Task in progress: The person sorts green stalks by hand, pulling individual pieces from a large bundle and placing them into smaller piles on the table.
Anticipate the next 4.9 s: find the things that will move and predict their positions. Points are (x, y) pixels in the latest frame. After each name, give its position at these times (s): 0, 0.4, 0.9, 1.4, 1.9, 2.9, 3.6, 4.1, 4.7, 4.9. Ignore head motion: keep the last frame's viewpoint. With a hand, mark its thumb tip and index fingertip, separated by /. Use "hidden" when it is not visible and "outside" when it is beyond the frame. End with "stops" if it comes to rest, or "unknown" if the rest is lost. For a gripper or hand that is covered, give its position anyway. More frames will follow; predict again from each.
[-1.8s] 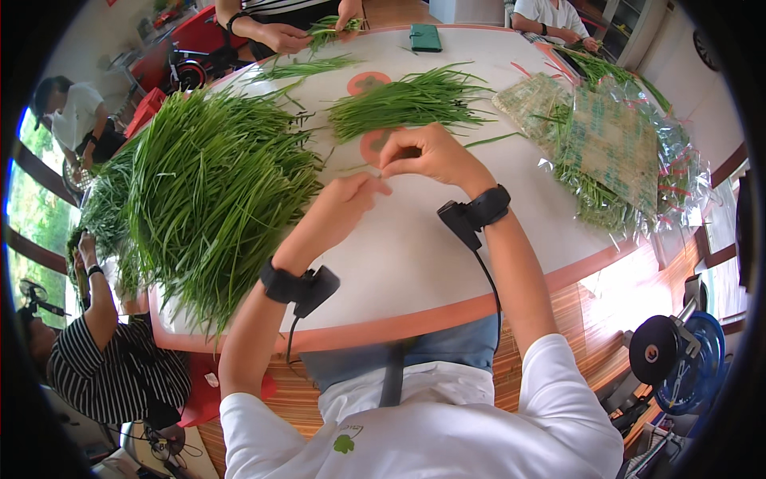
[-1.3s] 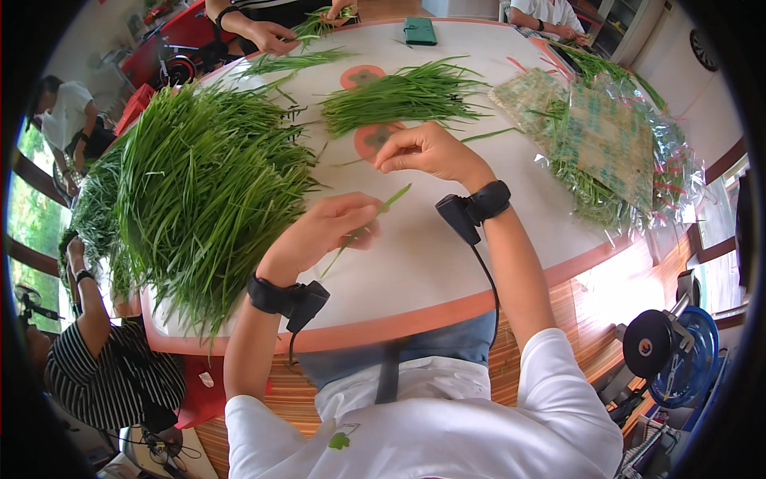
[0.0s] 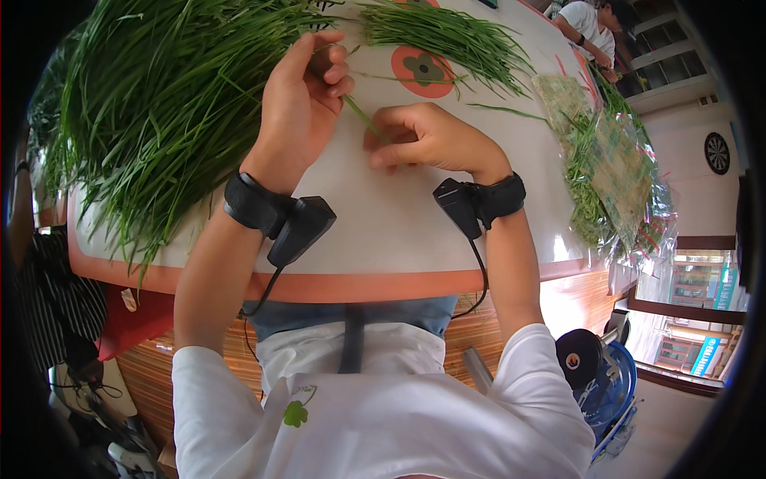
small bunch of green chive stalks: (357, 111) (361, 143) (332, 100) (349, 131) (364, 118) (352, 144) (343, 132) (358, 142) stops
left hand: (309, 35)/(342, 35) (250, 22)/(323, 16) (364, 75)/(378, 85) (368, 93)/(386, 97) (373, 98)/(395, 110) (358, 72)/(374, 83) (332, 62)/(349, 72) (369, 81)/(386, 84) (352, 59)/(365, 68) (350, 63)/(362, 71)
right hand: (378, 141)/(372, 146) (405, 138)/(398, 140) (444, 85)/(440, 64) (478, 99)/(478, 94) (421, 134)/(417, 126) (411, 85)/(417, 86) (372, 120)/(375, 114) (423, 67)/(423, 50) (382, 86)/(392, 88) (370, 95)/(382, 100)

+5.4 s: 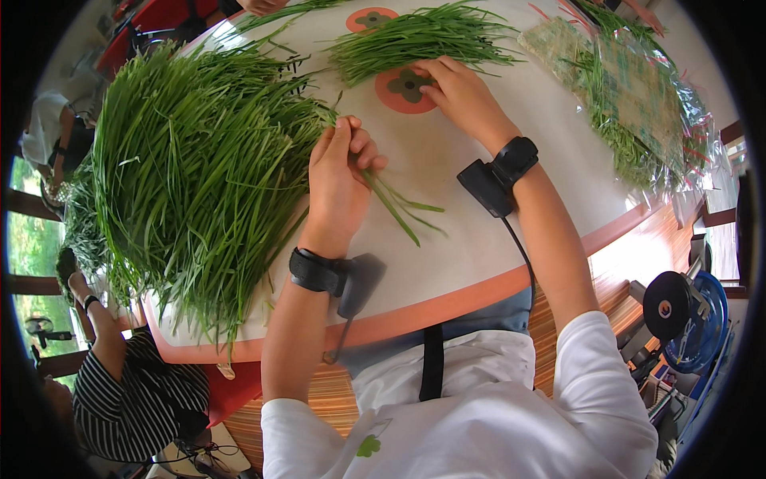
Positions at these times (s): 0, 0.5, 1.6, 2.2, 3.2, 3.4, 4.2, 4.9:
left hand: (341, 117)/(354, 126) (338, 119)/(358, 128) (348, 120)/(356, 123) (331, 118)/(347, 126) (361, 115)/(367, 111) (364, 112)/(370, 108) (352, 119)/(371, 124) (347, 112)/(366, 115)
right hand: (426, 86)/(419, 70) (403, 120)/(405, 116) (364, 135)/(368, 125) (400, 112)/(393, 105) (367, 109)/(367, 105) (370, 102)/(367, 98) (373, 110)/(382, 101) (371, 101)/(366, 99)

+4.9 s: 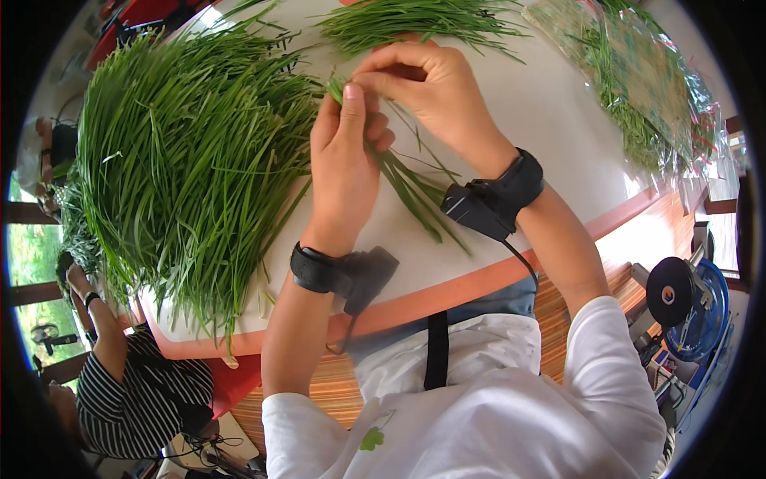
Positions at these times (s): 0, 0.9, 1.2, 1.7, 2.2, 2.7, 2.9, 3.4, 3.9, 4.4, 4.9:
small bunch of green chive stalks: (385, 162) (364, 170) (378, 163) (353, 149) (363, 177) (379, 191) (389, 196) (400, 190) stops
single green chive stalk: hidden hidden hidden (380, 89) (389, 90) (400, 91) (396, 106) (405, 87) (388, 120) hidden hidden
left hand: (341, 86)/(363, 89) (314, 95)/(342, 107) (316, 93)/(342, 109) (278, 95)/(302, 106) (300, 95)/(321, 110) (358, 100)/(374, 113) (379, 111)/(404, 128) (378, 107)/(410, 131) (365, 106)/(393, 115) (385, 115)/(402, 118) (383, 118)/(399, 115)
right hand: (367, 73)/(361, 72) (392, 70)/(399, 69) (353, 106)/(365, 100) (406, 66)/(398, 65) (429, 59)/(422, 53) (400, 56)/(447, 78) (391, 59)/(439, 80) (415, 46)/(456, 68) (406, 109)/(457, 111) (410, 76)/(401, 50) (418, 70)/(405, 53)

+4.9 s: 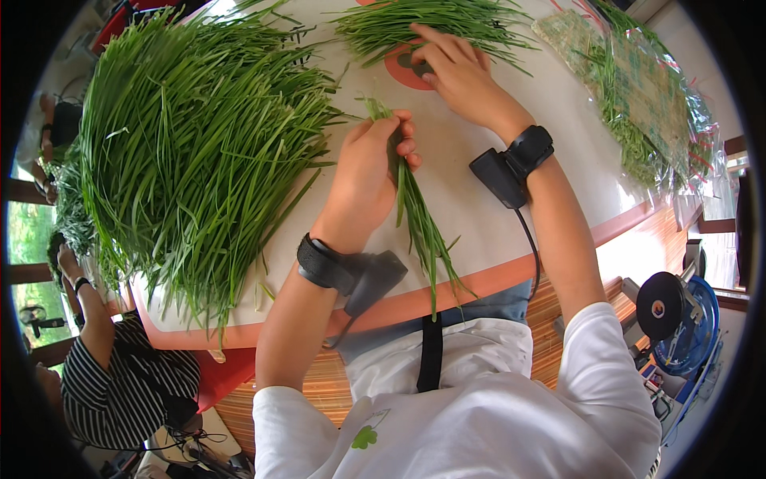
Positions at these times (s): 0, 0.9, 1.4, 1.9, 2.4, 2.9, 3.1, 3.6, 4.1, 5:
small bunch of green chive stalks: (407, 186) (387, 167) (390, 161) (391, 164) (395, 185) (391, 168) (392, 166) (395, 175) (374, 160) (382, 159)
left hand: (393, 118)/(409, 116) (348, 93)/(362, 102) (349, 89)/(367, 106) (347, 90)/(363, 107) (360, 96)/(374, 118) (340, 88)/(360, 103) (338, 83)/(362, 98) (336, 89)/(355, 105) (326, 93)/(341, 102) (356, 82)/(366, 94)
right hand: (428, 74)/(417, 56) (405, 76)/(398, 61) (421, 78)/(414, 63) (434, 86)/(425, 78) (403, 96)/(399, 85) (393, 80)/(379, 58) (407, 73)/(389, 50) (402, 76)/(399, 70) (375, 88)/(370, 79) (381, 84)/(381, 74)

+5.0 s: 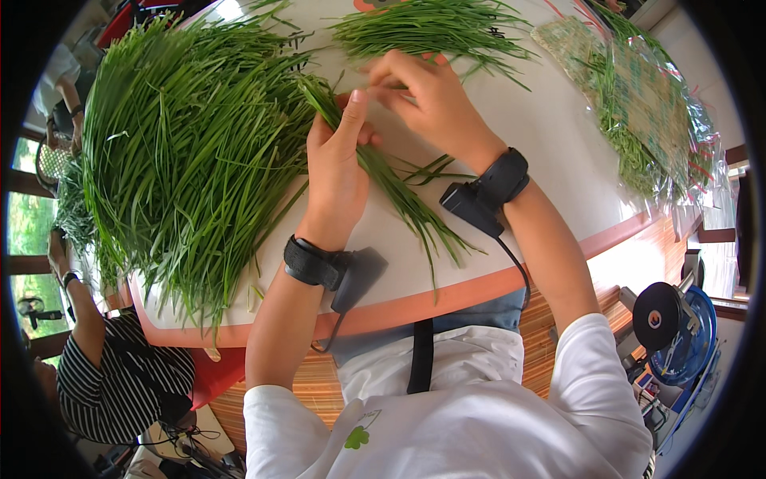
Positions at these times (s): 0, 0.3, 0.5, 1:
small bunch of green chive stalks: (376, 165) (366, 157) stops
left hand: (352, 89)/(362, 101) (330, 93)/(351, 99) (315, 95)/(340, 97) (325, 90)/(352, 91)
right hand: (377, 91)/(377, 81) (363, 110)/(360, 98) (352, 128)/(346, 114) (387, 75)/(383, 66)

